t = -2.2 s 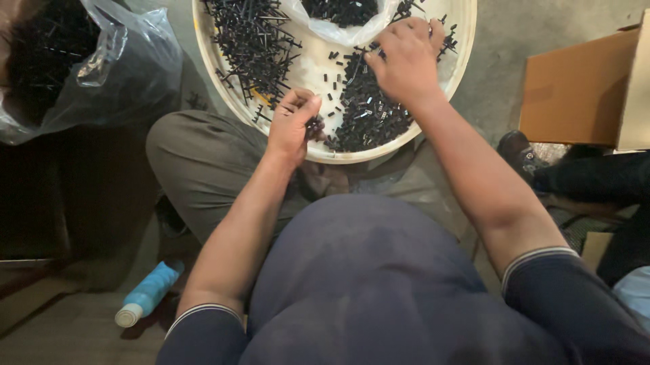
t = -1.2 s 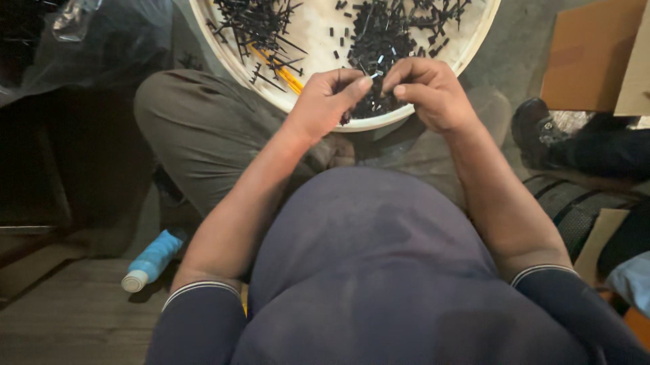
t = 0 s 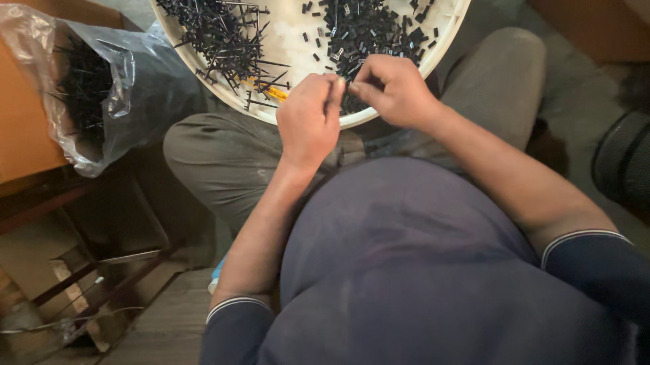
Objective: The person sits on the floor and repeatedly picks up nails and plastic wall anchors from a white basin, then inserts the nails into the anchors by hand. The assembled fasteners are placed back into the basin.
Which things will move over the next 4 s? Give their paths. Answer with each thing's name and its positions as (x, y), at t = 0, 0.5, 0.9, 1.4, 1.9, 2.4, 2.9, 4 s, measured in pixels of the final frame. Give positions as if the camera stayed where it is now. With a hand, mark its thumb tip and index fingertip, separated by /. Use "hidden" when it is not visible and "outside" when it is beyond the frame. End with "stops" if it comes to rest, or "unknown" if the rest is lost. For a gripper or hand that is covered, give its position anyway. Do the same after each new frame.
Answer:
bunch of black nail fasteners: hidden (322, 114) (312, 116) (315, 92) (310, 85) (282, 104) (278, 110) (88, 120)
left hand: (337, 82)/(335, 84) (315, 81)/(324, 89) (301, 83)/(313, 89) (295, 58)/(307, 57) (299, 59)/(307, 61) (254, 75)/(265, 78) (256, 87)/(267, 87) (44, 100)/(74, 97)
right hand: (355, 89)/(363, 84) (375, 69)/(373, 78) (371, 78)/(370, 86) (375, 31)/(377, 33) outside (322, 37)/(316, 21) (351, 87)/(347, 81) (388, 83)/(386, 74)

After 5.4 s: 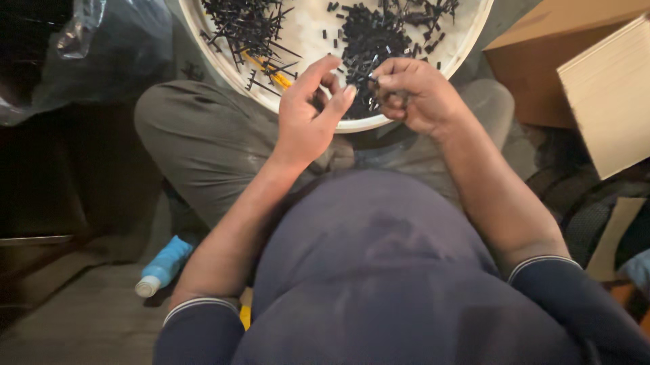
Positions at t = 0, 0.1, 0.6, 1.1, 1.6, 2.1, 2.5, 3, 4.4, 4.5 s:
bunch of black nail fasteners: (321, 98) (329, 93) (312, 105) (298, 101) (332, 89) (366, 111) (343, 101) (351, 104) (338, 76) (344, 77)
left hand: (349, 92)/(339, 61) (356, 88)/(348, 60) (295, 80)/(308, 92) (294, 70)/(296, 68) (351, 83)/(347, 69) (369, 113)/(369, 90) (362, 91)/(357, 89) (369, 101)/(366, 104) (363, 60)/(352, 82) (369, 62)/(356, 79)
right hand: (387, 78)/(382, 75) (388, 84)/(382, 83) (412, 10)/(417, 2) outside (392, 76)/(405, 52) (386, 87)/(398, 67) (393, 80)/(395, 60) (378, 105)/(378, 100) (404, 73)/(395, 68) (399, 77)/(392, 70)

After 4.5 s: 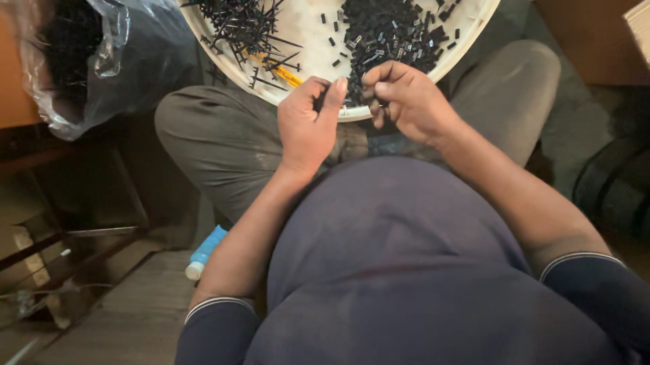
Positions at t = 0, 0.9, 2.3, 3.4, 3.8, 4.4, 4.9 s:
bunch of black nail fasteners: (320, 100) (338, 114) (285, 105) (292, 103) (289, 87) hidden hidden
left hand: (342, 82)/(334, 99) (353, 95)/(339, 106) (299, 89)/(301, 104) (304, 87)/(307, 105) (300, 75)/(303, 75) (316, 72)/(317, 83) (291, 76)/(299, 83)
right hand: (382, 87)/(374, 80) (405, 61)/(361, 85) (436, 46)/(354, 73) (424, 46)/(386, 33) (438, 6)/outside outside (316, 107)/(315, 94)

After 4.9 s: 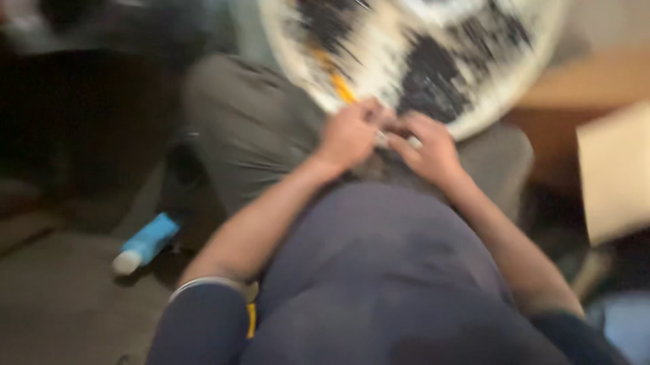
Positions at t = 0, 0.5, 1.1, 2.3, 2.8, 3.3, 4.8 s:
bunch of black nail fasteners: hidden (364, 136) (355, 139) (337, 124) (339, 121) (340, 119) (336, 116)
left hand: (388, 114)/(383, 121) (383, 129)/(366, 136) (367, 136)/(355, 147) (342, 108)/(346, 103) (350, 102)/(348, 102) stops
right hand: (391, 145)/(393, 135) (383, 153)/(380, 133) (373, 162)/(382, 159) (387, 181)/(382, 174) (384, 178)/(378, 174) (400, 164)/(395, 154) unknown

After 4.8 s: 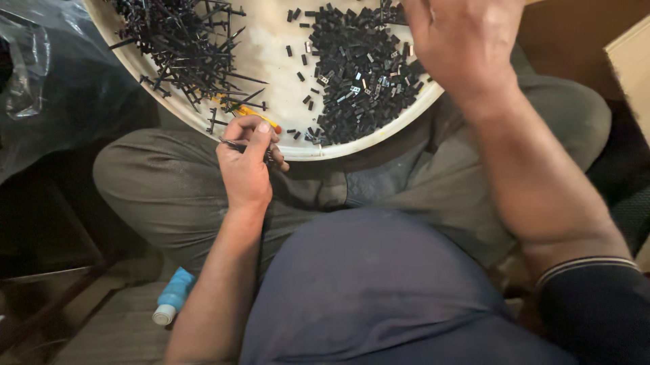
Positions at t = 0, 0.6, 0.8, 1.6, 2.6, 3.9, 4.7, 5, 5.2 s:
bunch of black nail fasteners: (262, 153) (262, 153) (261, 154) (299, 140) (304, 141) (292, 143) (284, 141) (285, 124) (281, 125)
left hand: (264, 124)/(264, 127) (265, 126)/(266, 127) (266, 127)/(267, 127) (312, 134)/(323, 135) (318, 132)/(314, 125) (297, 128)/(300, 135) (296, 125)/(296, 135) (297, 108)/(301, 120) (300, 109)/(304, 118)

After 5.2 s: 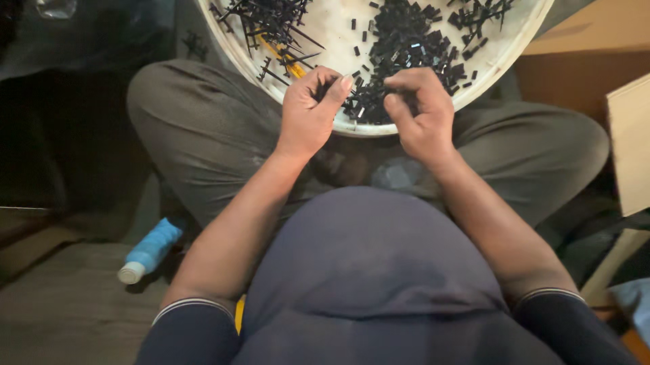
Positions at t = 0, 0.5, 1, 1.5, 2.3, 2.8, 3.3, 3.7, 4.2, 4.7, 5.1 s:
bunch of black nail fasteners: (325, 92) (342, 99) (338, 94) (323, 92) (346, 98) (338, 106) (342, 107) (331, 102) (329, 93) stops
left hand: (348, 81)/(347, 92) (363, 86)/(355, 90) (358, 79)/(352, 86) (347, 78)/(344, 86) (361, 87)/(351, 92) (357, 90)/(350, 89) (359, 94)/(351, 90) (353, 88)/(351, 88) stops
right hand: (390, 98)/(392, 83) (370, 111)/(383, 100) (390, 93)/(392, 84) (396, 77)/(393, 59) (377, 100)/(382, 97) (412, 69)/(407, 57) (394, 74)/(398, 48) (377, 86)/(386, 85) (397, 80)/(399, 70) (396, 84)/(403, 73) (396, 85)/(405, 89)

